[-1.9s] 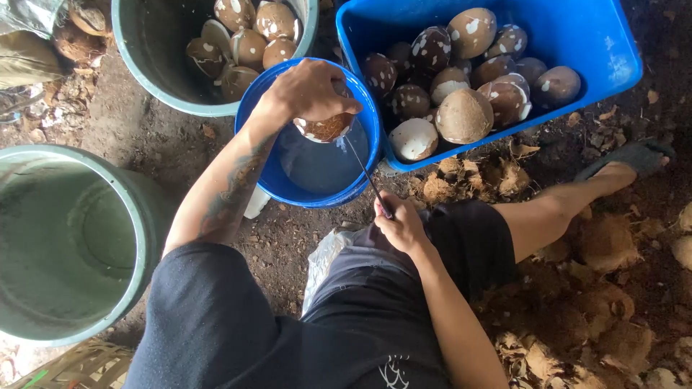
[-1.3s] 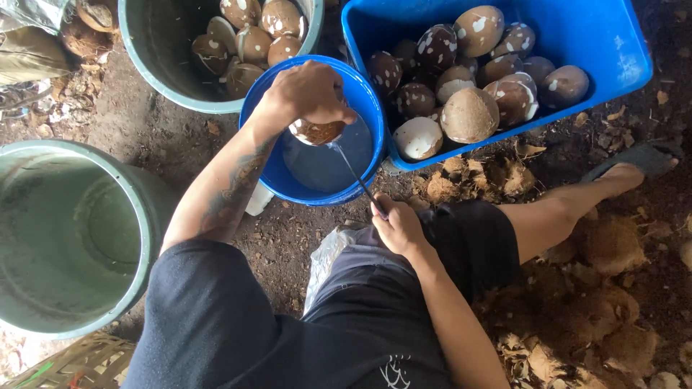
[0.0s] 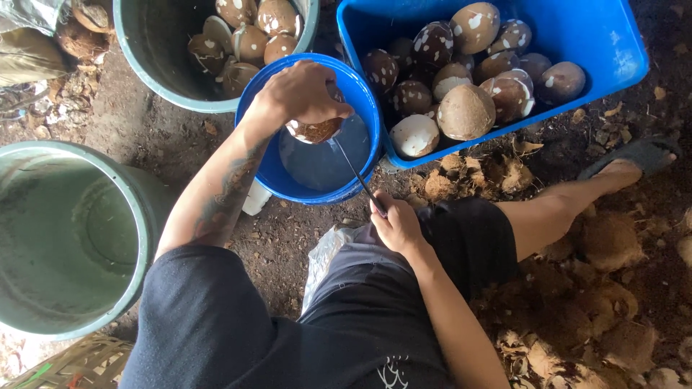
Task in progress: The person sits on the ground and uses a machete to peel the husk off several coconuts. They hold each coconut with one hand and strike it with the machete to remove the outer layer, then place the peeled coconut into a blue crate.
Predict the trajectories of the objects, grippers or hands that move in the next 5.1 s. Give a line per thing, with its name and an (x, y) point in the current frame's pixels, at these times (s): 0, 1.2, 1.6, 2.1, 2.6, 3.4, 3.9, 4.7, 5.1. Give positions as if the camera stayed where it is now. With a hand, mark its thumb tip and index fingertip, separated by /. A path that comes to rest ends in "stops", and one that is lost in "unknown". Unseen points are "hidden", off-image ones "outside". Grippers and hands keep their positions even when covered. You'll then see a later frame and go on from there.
peeled brown coconut with white patches: (315, 116) (308, 121) (423, 74) (560, 299) (515, 309) (518, 301) (529, 311) (549, 321) (568, 321)
curved machete: (359, 176) (356, 178) (581, 237) outside (495, 342) (500, 347) (516, 361) (505, 338) (501, 345)
left hand: (352, 113)/(326, 104) (351, 114)/(322, 100) (412, 24)/(450, 55) (596, 293)/(579, 300) (548, 316)/(526, 312) (553, 308)/(525, 301) (556, 313)/(545, 319) (592, 323)/(570, 329) (616, 309)/(600, 325)
right hand: (374, 205)/(376, 210) (371, 206)/(375, 215) (486, 241)/(507, 243) (513, 373)/(509, 380) (457, 344)/(458, 338) (487, 352)/(490, 350) (498, 366)/(484, 364) (461, 340)/(464, 340) (459, 340)/(467, 334)

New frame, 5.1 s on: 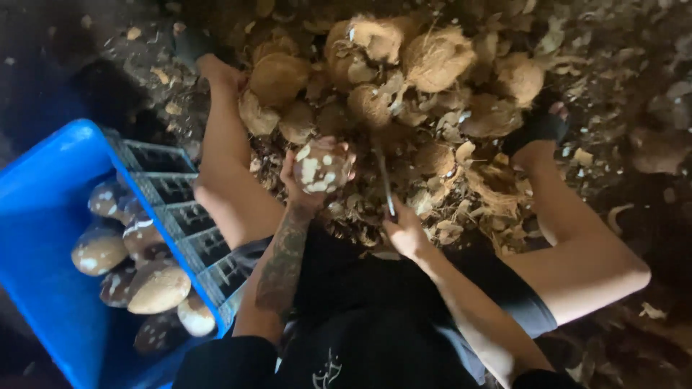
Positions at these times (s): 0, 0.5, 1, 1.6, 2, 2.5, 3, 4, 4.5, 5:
peeled brown coconut with white patches: (322, 166) (326, 164) (324, 174) (336, 176) (332, 161) (325, 167) (329, 164) (340, 166) (334, 166) (334, 164)
curved machete: (385, 182) (381, 191) (384, 189) (372, 193) (406, 183) (383, 175) (367, 191) (395, 211) (445, 222) (429, 180)
left hand: (295, 132)/(320, 134) (304, 136)/(328, 135) (298, 151)/(337, 143) (328, 154)/(339, 159) (310, 144)/(327, 144) (304, 144)/(327, 144) (309, 143)/(322, 146) (326, 143)/(341, 153) (322, 140)/(339, 149) (319, 136)/(336, 147)
right hand: (384, 230)/(381, 215) (380, 229)/(377, 215) (377, 229)/(382, 208) (384, 236)/(381, 232) (369, 244)/(378, 244) (385, 221)/(379, 222) (381, 237)/(378, 235) (394, 241)/(400, 253) (392, 231)/(394, 242) (383, 213)/(380, 208)

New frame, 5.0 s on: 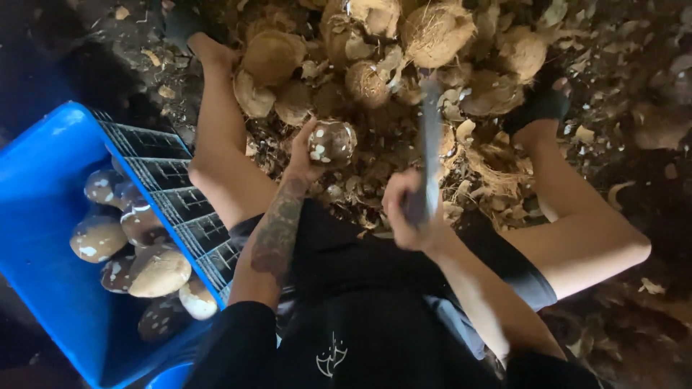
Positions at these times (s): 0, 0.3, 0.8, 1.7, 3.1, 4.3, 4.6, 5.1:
peeled brown coconut with white patches: (332, 144) (327, 150) (333, 150) (327, 141) (339, 145) (349, 162) stops
curved machete: (429, 157) (397, 185) (375, 182) (371, 152) (356, 171) (363, 169) (360, 172) (376, 157)
left hand: (316, 115)/(334, 127) (303, 116)/(323, 123) (325, 123)/(328, 127) (302, 121)/(320, 124) (328, 121)/(324, 123) (345, 138)/(345, 143) (341, 137)/(353, 146) (347, 140)/(346, 136)
right hand: (383, 192)/(380, 188) (396, 207)/(397, 218) (379, 205)/(377, 204) (378, 197)/(377, 177) (378, 203)/(373, 193) (378, 204)/(375, 196) (372, 203)/(377, 194) (383, 193)/(386, 173)

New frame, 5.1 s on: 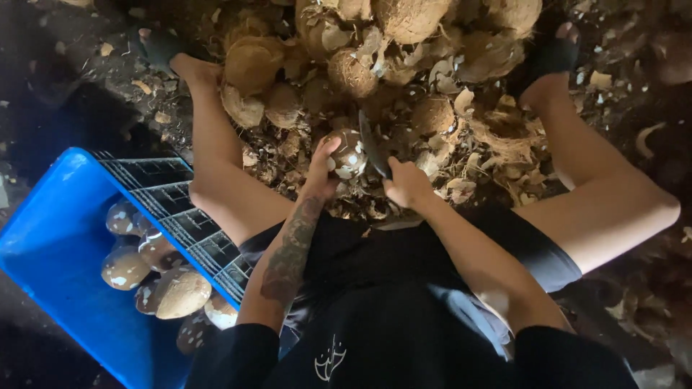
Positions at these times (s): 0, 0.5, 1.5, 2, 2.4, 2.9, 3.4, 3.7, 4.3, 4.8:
peeled brown coconut with white patches: (345, 155) (341, 151) (345, 151) (343, 154) (343, 158) (341, 159) (341, 153) (330, 139) (351, 155) (355, 164)
curved machete: (372, 148) (372, 158) (360, 177) (369, 163) (382, 161) (359, 188) (387, 149) (379, 132) (362, 162) (371, 145)
left hand: (339, 137)/(339, 131) (329, 126)/(343, 135) (335, 134)/(333, 136) (330, 132)/(327, 134) (333, 139)/(323, 147) (331, 138)/(318, 147) (332, 132)/(326, 130) (330, 137)/(324, 115) (355, 167)/(341, 133) (365, 175)/(357, 137)
right hand: (385, 184)/(386, 162) (392, 190)/(390, 177) (385, 205)/(386, 195) (387, 196)/(389, 186) (395, 185)/(395, 166) (386, 216)/(383, 195) (395, 185)/(394, 181) (390, 179)/(388, 180) (386, 191)/(383, 166) (390, 179)/(386, 154)

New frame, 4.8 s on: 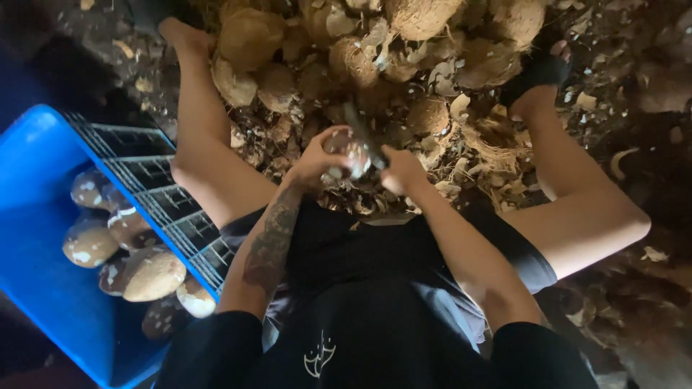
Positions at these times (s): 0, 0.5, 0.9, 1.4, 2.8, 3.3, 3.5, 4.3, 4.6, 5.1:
peeled brown coconut with white patches: (347, 155) (328, 144) (331, 146) (332, 145) (338, 155) (275, 121) (136, 169) (90, 231) (94, 235) (109, 234)
curved machete: (364, 137) (374, 133) (354, 149) (352, 156) (399, 120) stops
left hand: (357, 167)/(352, 128) (310, 116)/(334, 121) (313, 121)/(330, 122) (321, 118)/(341, 126) (328, 127)/(345, 138) (240, 111)/(257, 100) (96, 189)/(115, 154) (103, 210)/(74, 228) (92, 215)/(80, 226) (82, 201)/(89, 203)
right hand: (380, 174)/(378, 149) (378, 174)/(383, 154) (371, 182)/(369, 169) (363, 184)/(370, 171) (402, 154)/(417, 130) (281, 143)/(284, 105) (182, 176)/(168, 138) (150, 209)/(118, 206) (154, 209)/(126, 209) (186, 90)/(169, 92)

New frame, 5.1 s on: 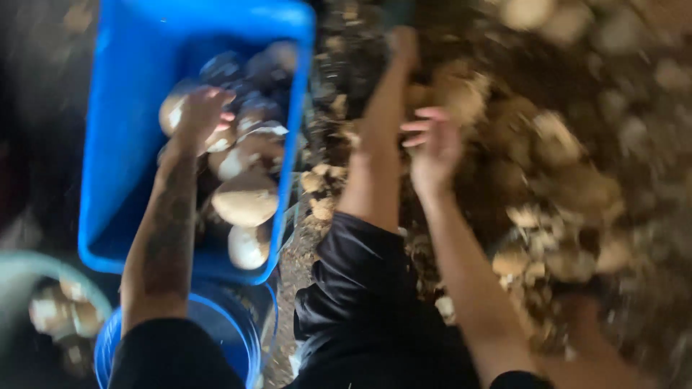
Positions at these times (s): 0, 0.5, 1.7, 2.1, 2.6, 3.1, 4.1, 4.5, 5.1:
curved machete: (497, 255) (497, 255) (612, 325) outside outside outside (640, 319) outside (586, 334)
fibrous tan coconut: (510, 261) (510, 261) (510, 261) (502, 261) (505, 266) (506, 263) (480, 247) (467, 222) (471, 234)
left hand: (233, 90)/(229, 92) (456, 173)/(451, 167) (465, 233)/(454, 234) (486, 269)/(506, 243) (487, 277)/(507, 253) (490, 267)/(512, 249) (464, 206)/(485, 210) (451, 185)/(460, 200) (455, 190)/(467, 200)
right hand: (437, 123)/(425, 112) (477, 276)/(479, 271) (591, 328)/(589, 328) outside outside outside (564, 301)/(570, 311) (579, 372)/(580, 382) (510, 333)/(516, 339)

